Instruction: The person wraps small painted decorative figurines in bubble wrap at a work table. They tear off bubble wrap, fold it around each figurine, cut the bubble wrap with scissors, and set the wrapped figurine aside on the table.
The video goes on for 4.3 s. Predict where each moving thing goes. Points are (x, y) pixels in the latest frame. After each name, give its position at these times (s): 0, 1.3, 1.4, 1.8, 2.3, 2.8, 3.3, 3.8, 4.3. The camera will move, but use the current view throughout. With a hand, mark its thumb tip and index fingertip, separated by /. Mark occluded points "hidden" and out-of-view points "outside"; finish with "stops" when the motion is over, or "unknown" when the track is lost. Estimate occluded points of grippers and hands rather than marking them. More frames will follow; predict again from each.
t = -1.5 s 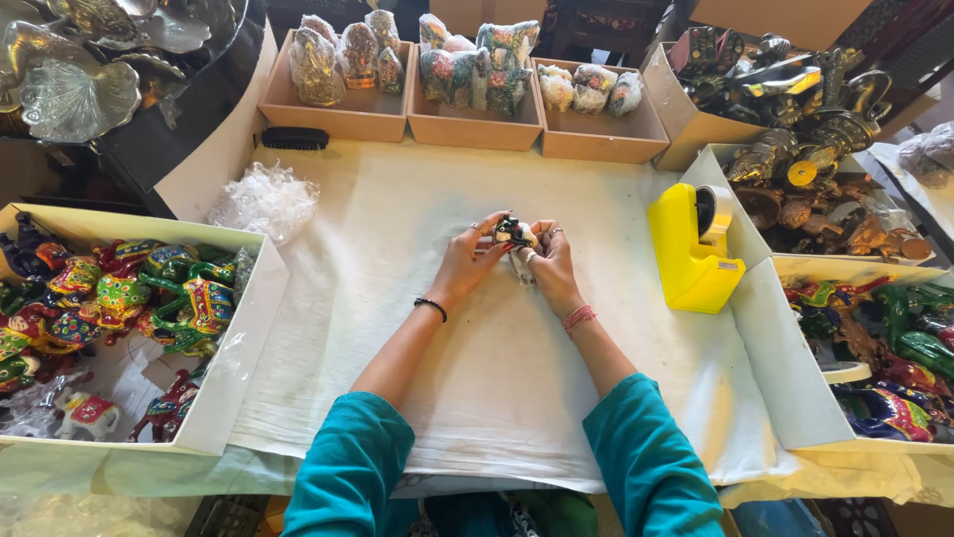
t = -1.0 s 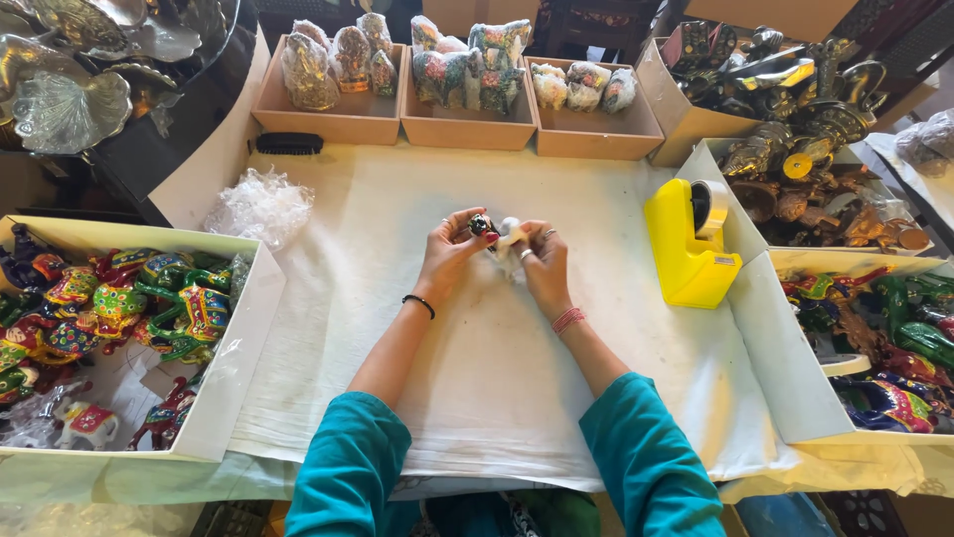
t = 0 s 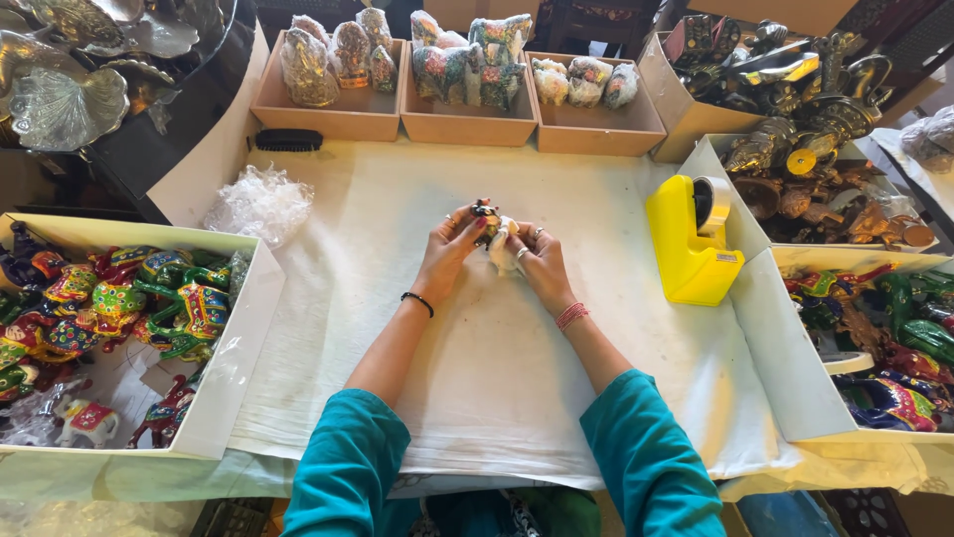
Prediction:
small black painted elephant figurine: (484, 219) (480, 220) (484, 219) (481, 217) (486, 224) (477, 218) (461, 221) (470, 227) (470, 227)
small off-white cloth rag: (504, 245) (499, 226) (503, 226) (506, 236) (513, 231) (521, 230) (593, 216) (588, 211) (598, 210)
left hand: (480, 221)/(486, 203) (493, 239)/(484, 207) (492, 236)/(482, 205) (488, 236)/(476, 206) (494, 240)/(483, 204) (491, 227)/(463, 205) (477, 228)/(444, 200) (521, 299)/(553, 265) outside/(363, 427)
right hand: (509, 235)/(502, 230) (510, 235)/(506, 219) (519, 238)/(513, 223) (510, 234)/(503, 234) (515, 227)/(503, 226) (520, 230)/(520, 226) (598, 234)/(612, 217) (551, 241)/(570, 204) (563, 245)/(579, 214)

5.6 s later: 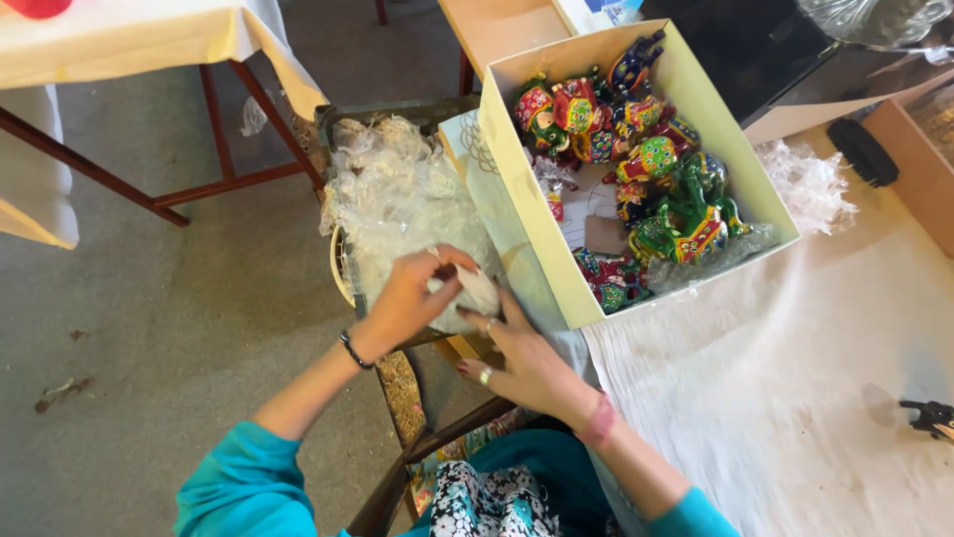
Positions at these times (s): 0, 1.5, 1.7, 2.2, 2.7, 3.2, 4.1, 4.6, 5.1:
clear bubble wrap sheet: (474, 292) (856, 444) (877, 437) (926, 459) outside (938, 448) outside (928, 527) (876, 504)
left hand: (459, 282)/(472, 268) (845, 457)/(866, 347) (890, 419)/(861, 411) outside outside/(935, 387) (946, 361)/(918, 356) outside outside (916, 461)/(927, 457)
right hand: (466, 373)/(460, 316) outside outside outside outside outside (924, 529)/outside outside outside

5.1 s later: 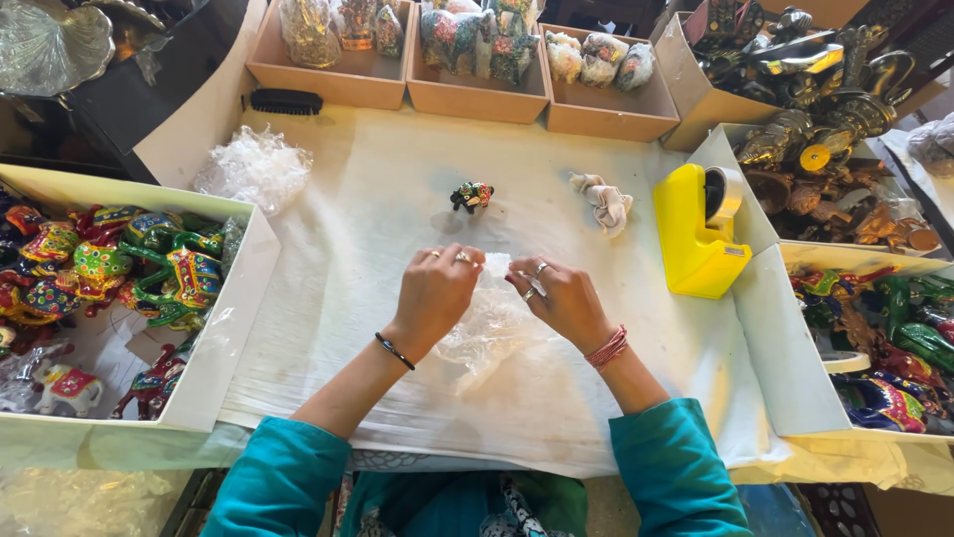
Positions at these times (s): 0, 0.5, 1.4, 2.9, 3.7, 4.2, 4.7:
clear bubble wrap sheet: (489, 316) (490, 301) (487, 288) (464, 247) (472, 248) (479, 250) (489, 261)
left hand: (478, 269)/(478, 261) (458, 242)/(455, 242) (439, 230)/(438, 225) (378, 210)/(377, 215) (493, 298)/(503, 278) (495, 305)/(499, 296) (504, 333)/(501, 332)
right hand: (514, 276)/(515, 267) (529, 267)/(528, 261) (540, 262)/(537, 260) (542, 275)/(555, 284) (539, 292)/(531, 280) (571, 295)/(560, 275) (566, 302)/(560, 300)

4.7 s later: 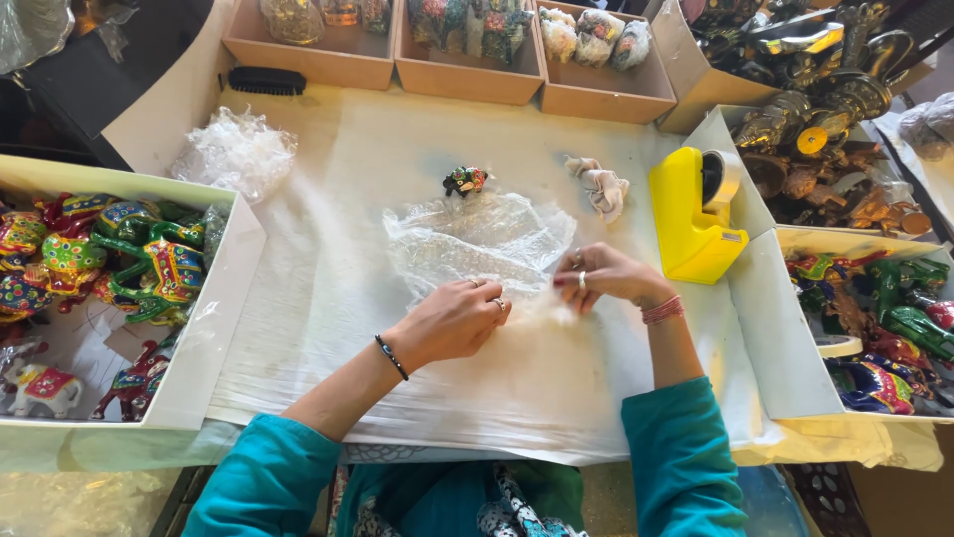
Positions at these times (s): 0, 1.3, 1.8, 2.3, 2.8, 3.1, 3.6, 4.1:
clear bubble wrap sheet: (480, 246) (493, 273) (493, 264) (463, 257) (456, 254) (473, 245) (505, 261) (499, 283)
left hand: (496, 321)/(493, 320) (512, 332)/(478, 251) (458, 253)/(451, 237) (377, 190)/(380, 197) (346, 171)/(347, 186) (473, 262)/(461, 219) (478, 299)/(471, 237) (482, 323)/(503, 279)
right hand: (559, 288)/(553, 286) (501, 267)/(518, 222) (467, 274)/(465, 225) (439, 313)/(436, 254) (443, 312)/(435, 259) (457, 310)/(447, 254) (703, 239)/(692, 210) (489, 225)/(478, 214)

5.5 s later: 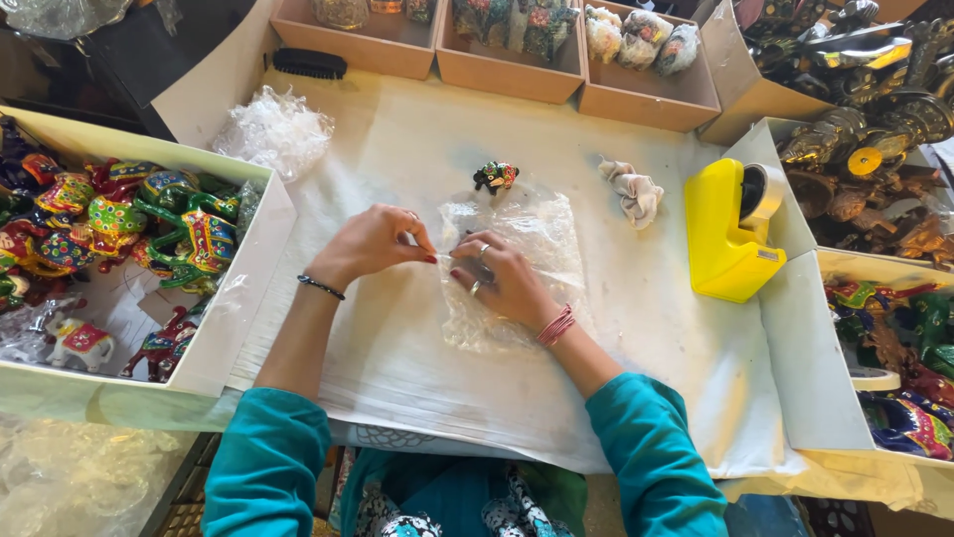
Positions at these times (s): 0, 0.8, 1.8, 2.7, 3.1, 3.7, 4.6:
blue-handled scissors: (474, 263) (477, 261) hidden hidden (732, 360) stops
left hand: (435, 259)/(430, 249) (457, 264)/(445, 257) (474, 263)/(468, 260) (465, 243)/(465, 248) (467, 243)/(463, 250) (472, 255)/(466, 250) (453, 233)/(446, 239)
right hand: (455, 275)/(456, 250) (474, 267)/(469, 241) (492, 244)/(492, 231) (568, 231)/(585, 204) (754, 238)/(760, 226) (477, 237)/(480, 231) (517, 219)/(503, 217)

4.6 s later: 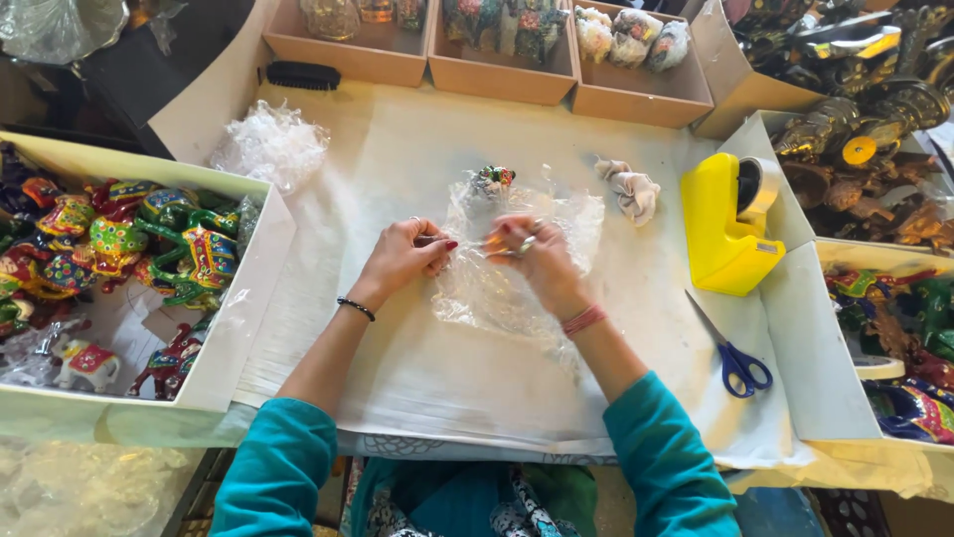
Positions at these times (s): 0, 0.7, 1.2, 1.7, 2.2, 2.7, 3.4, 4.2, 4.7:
clear bubble wrap sheet: (514, 265) (520, 263) (518, 261) (518, 262) (534, 272) (508, 259) (502, 237) (501, 238) (519, 252)
blue-handled scissors: (732, 354) (732, 354) (732, 354) (732, 354) (732, 354) (708, 315) (584, 282) (572, 267) (618, 229)
left hand: (453, 239)/(445, 245) (478, 253)/(482, 243) (317, 129)/(315, 128) (413, 153)/(403, 136) (539, 313)/(526, 234) (553, 318)/(565, 263) (561, 249)/(569, 230) (563, 254)/(568, 234) (525, 207)/(518, 165)
right hand: (515, 224)/(502, 222) (498, 241)/(493, 244) (500, 241)/(489, 238) (495, 246)/(484, 241) (571, 215)/(575, 215) (712, 329)/(720, 325) (580, 241)/(577, 235) (557, 270)/(566, 262) (585, 252)/(575, 250)

